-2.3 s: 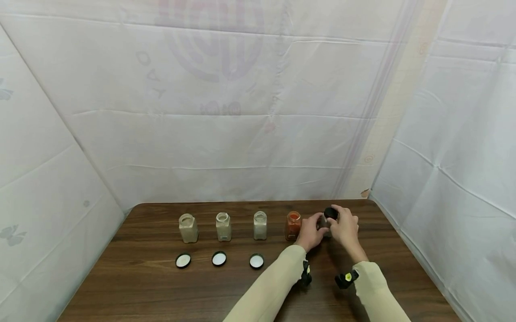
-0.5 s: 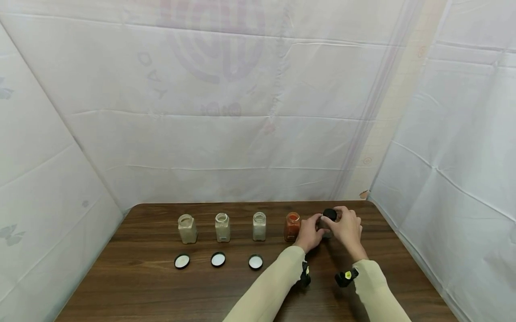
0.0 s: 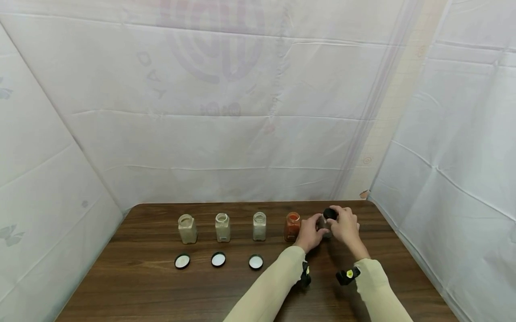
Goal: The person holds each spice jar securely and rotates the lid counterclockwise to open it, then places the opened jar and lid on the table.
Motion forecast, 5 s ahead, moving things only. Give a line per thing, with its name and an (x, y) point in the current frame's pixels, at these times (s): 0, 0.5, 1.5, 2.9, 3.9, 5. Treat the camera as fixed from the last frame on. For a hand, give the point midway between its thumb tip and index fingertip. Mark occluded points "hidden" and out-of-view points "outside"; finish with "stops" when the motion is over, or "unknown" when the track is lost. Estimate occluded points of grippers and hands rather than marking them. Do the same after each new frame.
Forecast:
black jar lid with cream lining: (330, 214) (330, 214) (331, 213) (332, 212) (339, 217) (340, 229)
right hand: (324, 214) (325, 213) (325, 213) (325, 213) (331, 218) (335, 230)

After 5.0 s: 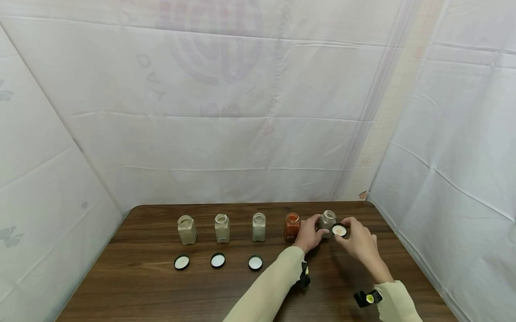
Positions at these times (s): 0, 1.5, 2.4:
black jar lid with cream lining: (339, 230) (330, 249) (327, 253)
right hand: (335, 230) (325, 250) (323, 255)

